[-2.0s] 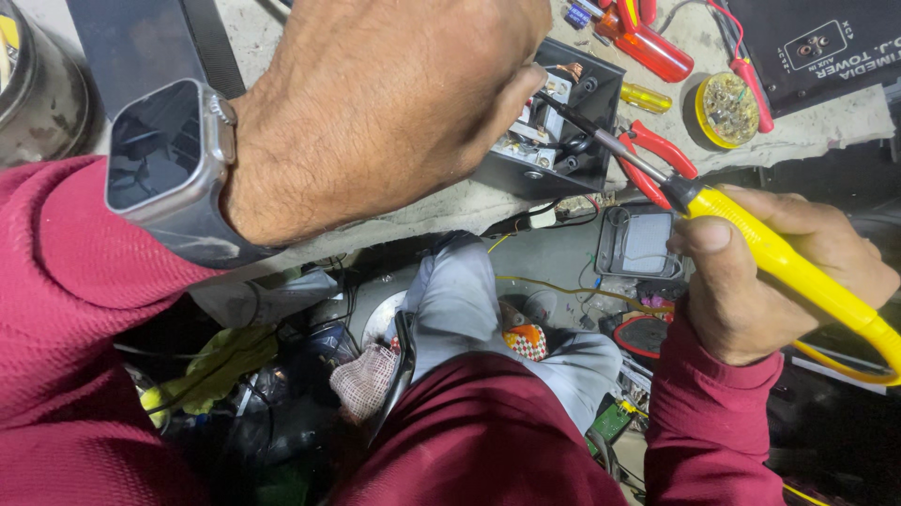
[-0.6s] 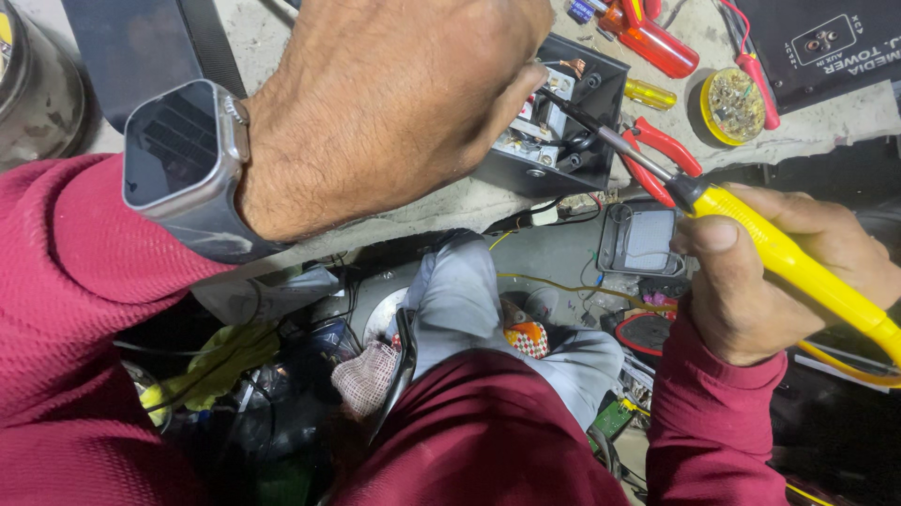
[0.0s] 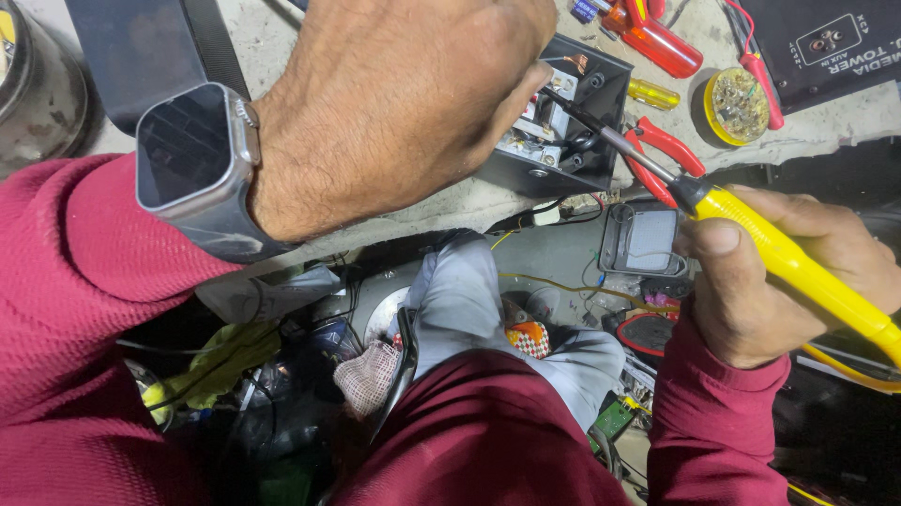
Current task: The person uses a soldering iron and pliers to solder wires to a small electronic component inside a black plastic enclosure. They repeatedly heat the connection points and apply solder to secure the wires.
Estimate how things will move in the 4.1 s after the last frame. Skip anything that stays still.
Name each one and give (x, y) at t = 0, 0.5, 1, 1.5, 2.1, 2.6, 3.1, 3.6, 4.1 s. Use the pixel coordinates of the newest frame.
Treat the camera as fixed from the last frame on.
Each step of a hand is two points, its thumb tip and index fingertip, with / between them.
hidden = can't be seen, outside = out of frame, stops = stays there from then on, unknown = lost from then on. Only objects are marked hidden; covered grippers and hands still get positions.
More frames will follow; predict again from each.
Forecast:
left hand: (527, 86)/(505, 55) (515, 94)/(510, 56) (515, 97)/(508, 62) (522, 97)/(504, 67) (504, 91)/(492, 76) (509, 87)/(489, 77) (503, 91)/(489, 82) (506, 77)/(481, 60) outside
right hand: (713, 208)/(713, 194) (714, 213)/(711, 191) (711, 213)/(713, 192) (713, 215)/(715, 193) (709, 212)/(716, 194) (708, 211)/(714, 196) (712, 214)/(715, 193) (708, 217)/(733, 196) (705, 216)/(729, 197)

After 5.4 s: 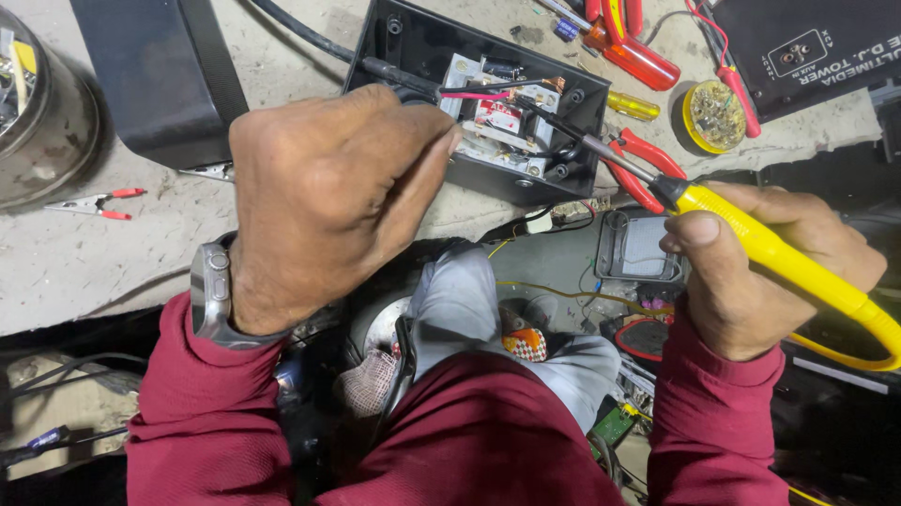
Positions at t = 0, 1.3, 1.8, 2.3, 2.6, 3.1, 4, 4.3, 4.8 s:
left hand: (460, 136)/(446, 130) (454, 128)/(439, 133) (472, 119)/(449, 120) (472, 116)/(443, 129) (474, 115)/(445, 127) (482, 118)/(459, 115) (478, 120)/(478, 108) (481, 125)/(478, 113) (489, 131)/(487, 115)

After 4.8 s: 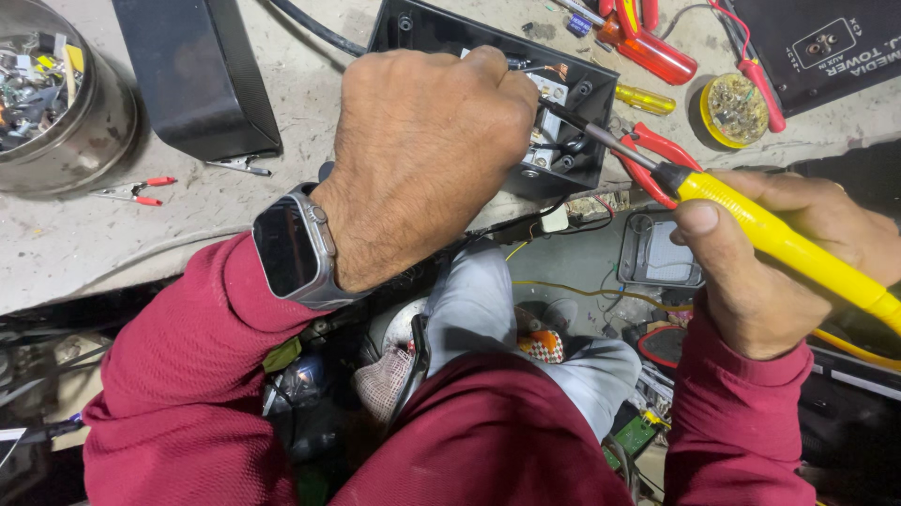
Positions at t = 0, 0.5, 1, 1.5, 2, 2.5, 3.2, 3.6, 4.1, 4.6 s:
yellow soldering iron: (726, 205) (723, 205) (717, 218) (703, 225) (694, 248) (695, 244) (707, 246) (696, 239) (736, 155) (740, 146)
left hand: (493, 121)/(491, 105) (497, 103)/(492, 93) (461, 85)/(444, 87) (440, 87)/(426, 86) (430, 92)/(419, 89) (427, 94)/(414, 93) (450, 112)/(440, 107) (476, 108)/(460, 102) (477, 103)/(477, 103) (487, 105)/(478, 105)
right hand: (693, 191)/(706, 183) (688, 201)/(720, 183) (673, 214)/(718, 191) (665, 224)/(711, 201) (660, 241)/(707, 224) (660, 236)/(707, 224) (680, 241)/(723, 225) (667, 237)/(714, 207) (712, 182)/(748, 137) (715, 167)/(752, 132)

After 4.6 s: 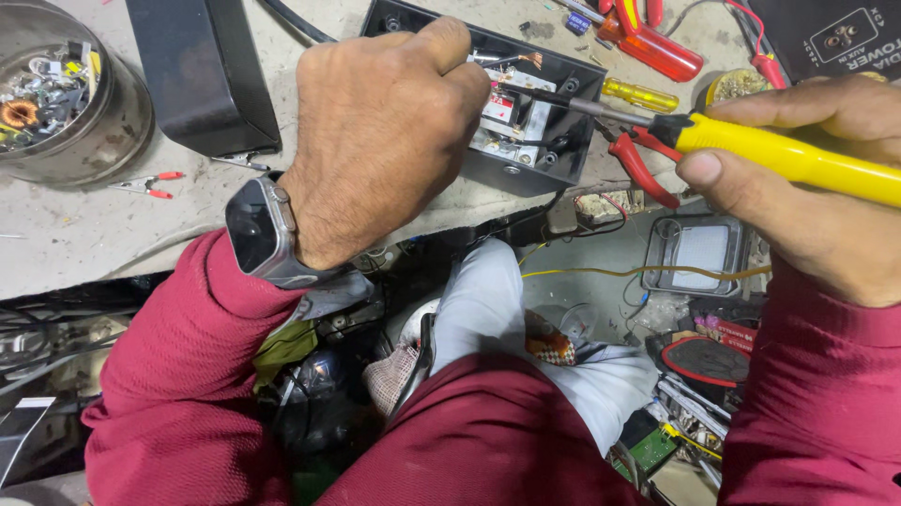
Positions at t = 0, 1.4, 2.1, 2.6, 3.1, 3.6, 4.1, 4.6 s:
left hand: (460, 101)/(451, 101) (472, 366)/(469, 329) outside (348, 349)/(351, 322) (415, 132)/(398, 126) (424, 131)/(401, 123) (431, 125)/(410, 118) (431, 122)/(409, 117)
right hand: (695, 162)/(736, 126) (698, 161)/(726, 120) (698, 165)/(735, 128) (708, 165)/(741, 128) (716, 165)/(751, 133) (715, 166)/(762, 131) (713, 160)/(746, 130) (710, 166)/(749, 131)

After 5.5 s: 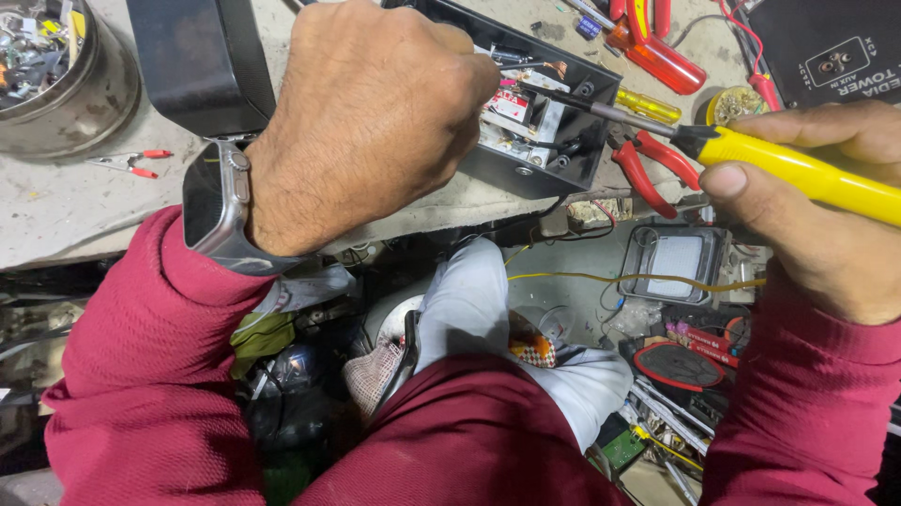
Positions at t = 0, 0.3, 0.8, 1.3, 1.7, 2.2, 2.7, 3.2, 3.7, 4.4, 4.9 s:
yellow soldering iron: (741, 153) (740, 152) (741, 153) (739, 154) (737, 155) (737, 155) (737, 167) (749, 189) (737, 196) (750, 175) (754, 178)
black power cable with red and black leads: (330, 18) (330, 18) (330, 18) (330, 18) (330, 18) (330, 18) (330, 18) (477, 78) (468, 83) (474, 75) (478, 67)
left hand: (463, 105)/(450, 100) (463, 108)/(457, 96) (479, 104)/(474, 94) (486, 111)/(485, 103) (487, 118)/(488, 112) (495, 113)/(495, 106) (461, 65)/(417, 31) (465, 89)/(466, 62) (454, 88)/(460, 68) (453, 75)/(456, 66) (462, 65)/(454, 44)
right hand: (719, 174)/(754, 142) (719, 173)/(748, 140) (720, 172)/(757, 140) (717, 172)/(751, 142) (715, 175)/(751, 148) (716, 176)/(752, 146) (708, 179)/(747, 145) (713, 205)/(763, 174) (701, 212)/(746, 184) (723, 203)/(783, 167) (733, 214)/(785, 175)

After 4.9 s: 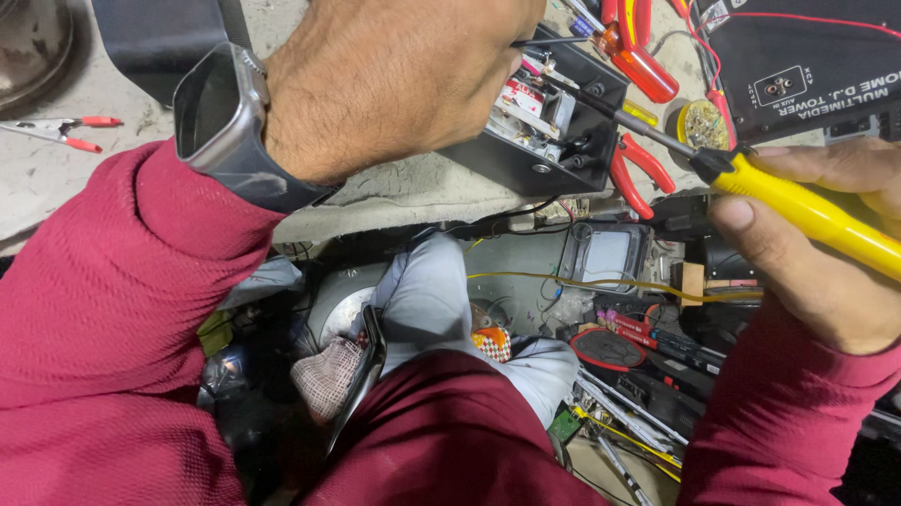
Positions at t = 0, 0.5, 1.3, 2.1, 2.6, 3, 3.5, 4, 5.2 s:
yellow soldering iron: (755, 187) (757, 197) (711, 245) (717, 235) (723, 227) (724, 232) (738, 219) (745, 211) (745, 202)
left hand: (495, 52)/(490, 27) (492, 44)/(501, 21) (498, 48)/(506, 32) (488, 71)/(494, 51) (485, 62)/(493, 47) (487, 66)/(503, 36) (492, 69)/(495, 48) (485, 58)/(490, 46) (481, 58)/(478, 52)
right hand: (735, 219)/(781, 186) (737, 229)/(779, 189) (696, 243)/(735, 203) (699, 234)/(734, 184) (700, 228)/(741, 192) (703, 234)/(747, 199) (715, 236)/(766, 199) (719, 232)/(757, 188) (715, 214)/(748, 175)

